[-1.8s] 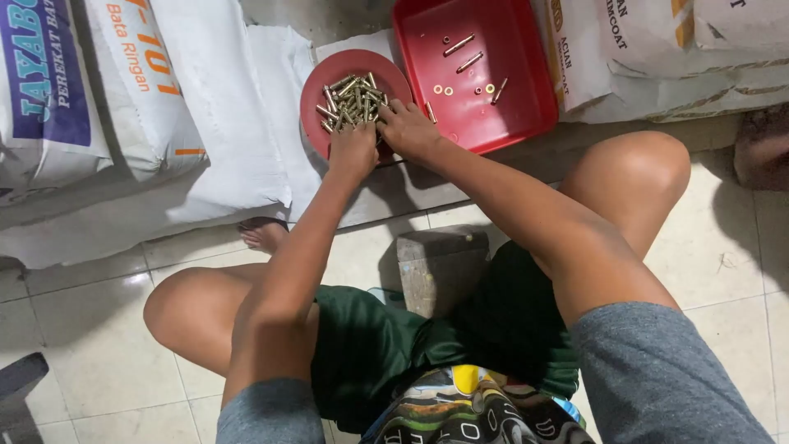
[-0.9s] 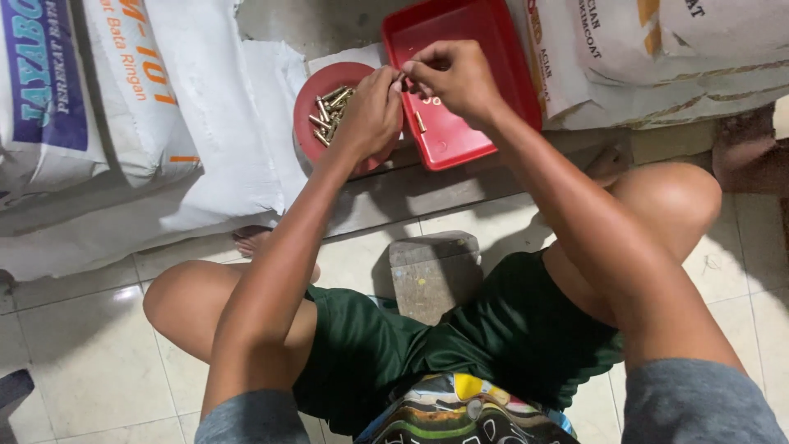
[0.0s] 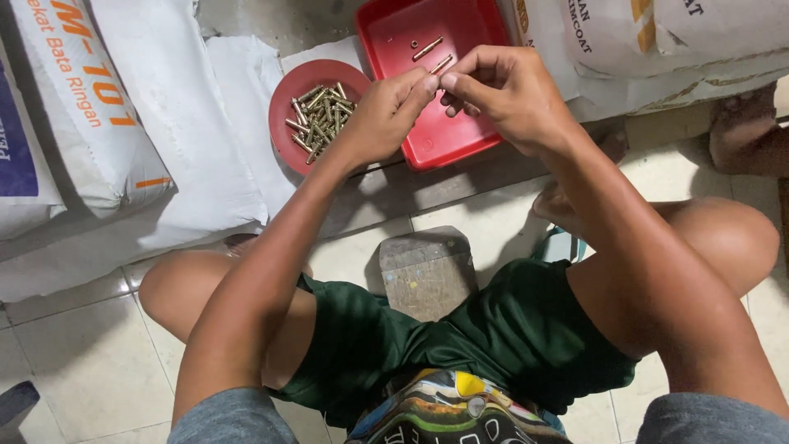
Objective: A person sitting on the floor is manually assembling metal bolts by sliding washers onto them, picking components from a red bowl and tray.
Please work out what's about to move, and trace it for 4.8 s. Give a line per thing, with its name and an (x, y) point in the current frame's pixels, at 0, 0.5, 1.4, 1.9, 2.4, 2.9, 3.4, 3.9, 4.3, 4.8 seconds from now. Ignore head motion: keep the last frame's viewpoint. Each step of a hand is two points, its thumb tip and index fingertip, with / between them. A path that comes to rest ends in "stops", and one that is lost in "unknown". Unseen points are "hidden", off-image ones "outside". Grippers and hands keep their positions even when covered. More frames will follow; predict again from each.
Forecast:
left hand: (431, 86)/(425, 109) (424, 83)/(416, 110) (419, 77)/(412, 108) (420, 78)/(413, 112) (420, 83)/(414, 112) (426, 81)/(432, 94) (434, 92)/(429, 74) (431, 87)/(428, 66) stops
right hand: (446, 85)/(445, 89) (444, 81)/(442, 85) (436, 79)/(435, 84) (437, 81)/(431, 70) (440, 85)/(432, 79) (435, 87)/(428, 70) (447, 72)/(446, 99) (445, 71)/(441, 84) (447, 83)/(439, 73) (446, 69)/(443, 87)

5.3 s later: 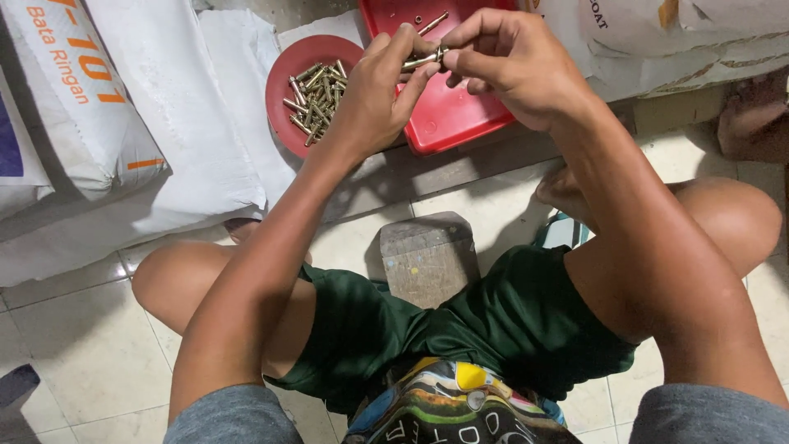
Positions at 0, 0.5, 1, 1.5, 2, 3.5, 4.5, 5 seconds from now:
brass-colored anchor bolt: (423, 60) (423, 60) (424, 62) (409, 57) (426, 49) hidden (473, 41) hidden
left hand: (436, 67)/(430, 44) (439, 67)/(430, 53) (439, 67)/(432, 55) (430, 57)/(425, 52) (413, 44)/(419, 60) (362, 94)/(363, 72) (343, 134)/(339, 109) (349, 64)/(373, 79)
right hand: (449, 62)/(447, 51) (451, 63)/(454, 50) (454, 59)/(454, 55) (452, 66)/(441, 27) (451, 52)/(445, 27) (477, 44)/(475, 23) (373, 103)/(370, 98) (383, 64)/(379, 57)

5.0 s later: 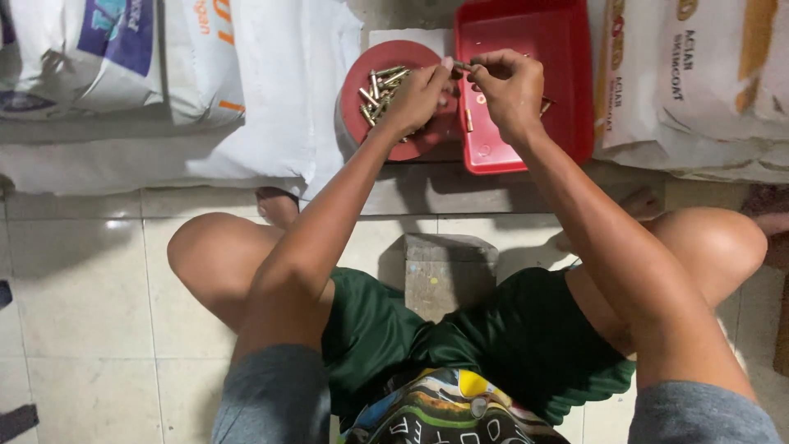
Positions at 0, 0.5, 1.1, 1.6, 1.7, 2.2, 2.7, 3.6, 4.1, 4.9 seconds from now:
brass-colored anchor bolt: (460, 67) (490, 51) (515, 65) (521, 63) (520, 63) (515, 69) (512, 69) (515, 64) (516, 66) (521, 58)
left hand: (448, 63)/(458, 84) (489, 62)/(494, 71) (516, 63)/(505, 89) (516, 64)/(504, 88) (518, 63)/(500, 92) (525, 62)/(518, 88) (522, 68)/(521, 76) (519, 59)/(521, 81) (513, 58)/(515, 82) (525, 55)/(524, 76)
right hand: (476, 71)/(475, 64) (526, 50)/(519, 40) (540, 66)/(537, 52) (548, 61)/(545, 45) (548, 56)/(542, 72) (535, 79)/(536, 61) (538, 64)/(534, 69) (538, 74)/(542, 62) (537, 71)/(537, 52) (537, 63)/(537, 48)

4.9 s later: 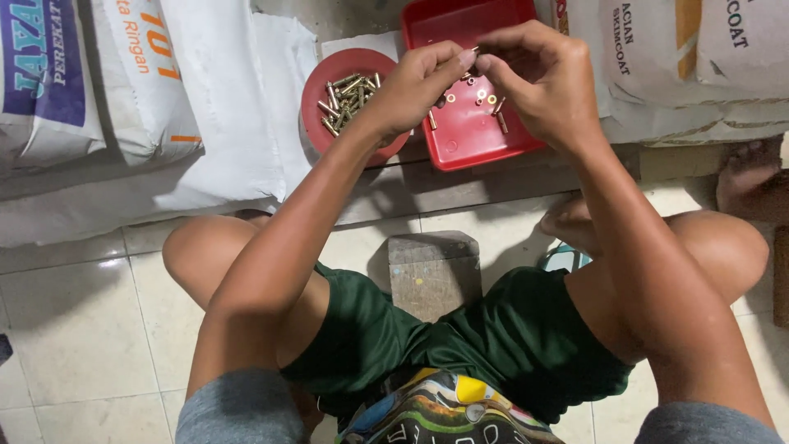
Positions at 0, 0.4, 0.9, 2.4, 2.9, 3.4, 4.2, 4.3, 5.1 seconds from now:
brass-colored anchor bolt: (471, 58) (466, 62) (475, 70) (487, 58) (501, 85) (501, 85) (501, 85) (501, 85) hidden
brass-colored anchor bolt: hidden hidden hidden hidden hidden hidden (365, 91) (373, 71) (476, 53)
left hand: (468, 59)/(474, 79) (463, 56)/(472, 84) (473, 66)/(456, 96) (434, 80)/(447, 61) (351, 111)/(348, 93) (352, 131)/(351, 113) (361, 99)/(365, 92) (371, 80)/(374, 79) (471, 61)/(463, 77)
right hand: (482, 65)/(480, 50) (501, 72)/(499, 51) (482, 83)/(478, 64) (515, 60)/(509, 46) (405, 82)/(398, 75) (366, 109)/(353, 85) (373, 93)/(370, 84) (381, 70)/(377, 69) (487, 54)/(483, 54)

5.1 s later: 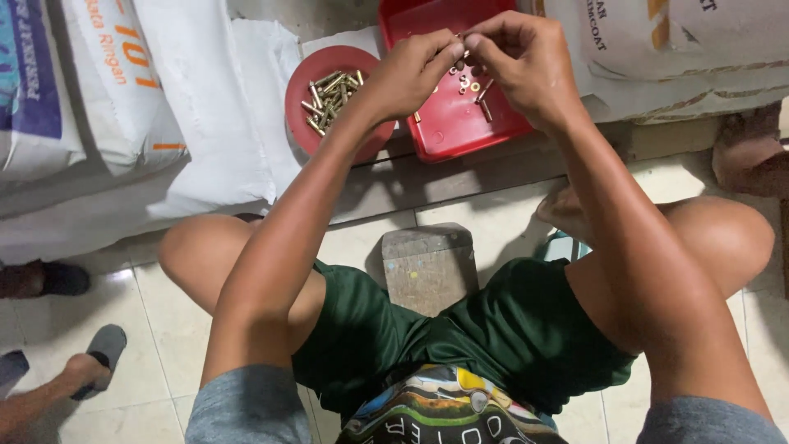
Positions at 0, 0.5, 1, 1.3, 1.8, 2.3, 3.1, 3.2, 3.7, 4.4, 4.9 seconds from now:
brass-colored anchor bolt: (461, 43) (467, 48) (459, 42) (455, 42) (454, 44) (456, 45) (456, 44) (455, 43) (457, 45) (446, 51) (446, 51)
right hand: (472, 44)/(468, 44) (480, 50)/(475, 31) (471, 43)/(467, 38) (469, 42)/(465, 39) (472, 41)/(463, 42) (472, 41)/(466, 42) (474, 54)/(468, 40) (471, 52)/(465, 34) (474, 54)/(467, 30) (481, 38)/(485, 15) (477, 52)/(470, 35)

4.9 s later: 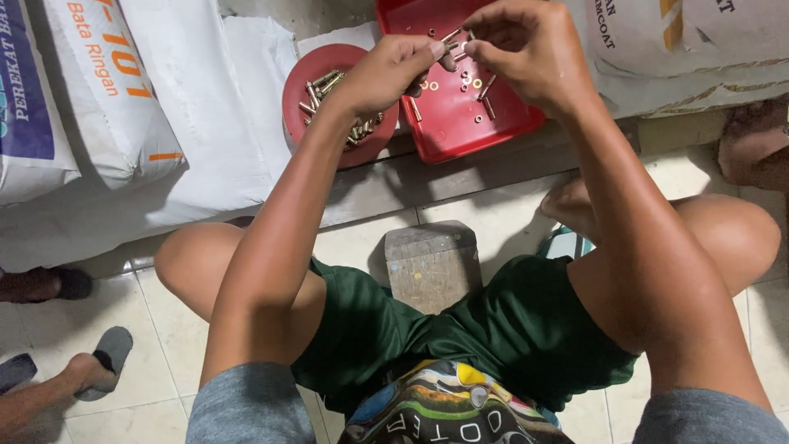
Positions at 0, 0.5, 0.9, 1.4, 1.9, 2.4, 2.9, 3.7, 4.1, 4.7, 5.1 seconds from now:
brass-colored anchor bolt: (443, 48) (447, 49) (475, 46) (490, 76) (505, 104) (505, 104) (505, 104) (505, 104) hidden hidden hidden
brass-colored anchor bolt: hidden hidden hidden hidden hidden hidden hidden (433, 37) (440, 50) (430, 52) (434, 56)
left hand: (440, 46)/(449, 74) (439, 51)/(450, 41) (434, 61)/(428, 19) (350, 113)/(344, 104) (340, 150)/(342, 122) (339, 149)/(328, 115) (335, 115)/(337, 114) (415, 36)/(418, 70) (436, 48)/(433, 76) (435, 51)/(436, 52) (436, 56)/(438, 62)
right hand: (474, 50)/(466, 32) (471, 53)/(463, 43) (503, 36)/(508, 11) (422, 58)/(421, 40) (515, 46)/(514, 42) (468, 98)/(492, 63) (366, 118)/(353, 91) (453, 27)/(448, 33) (450, 54)/(444, 42) (462, 40)/(465, 74) (452, 53)/(456, 55)

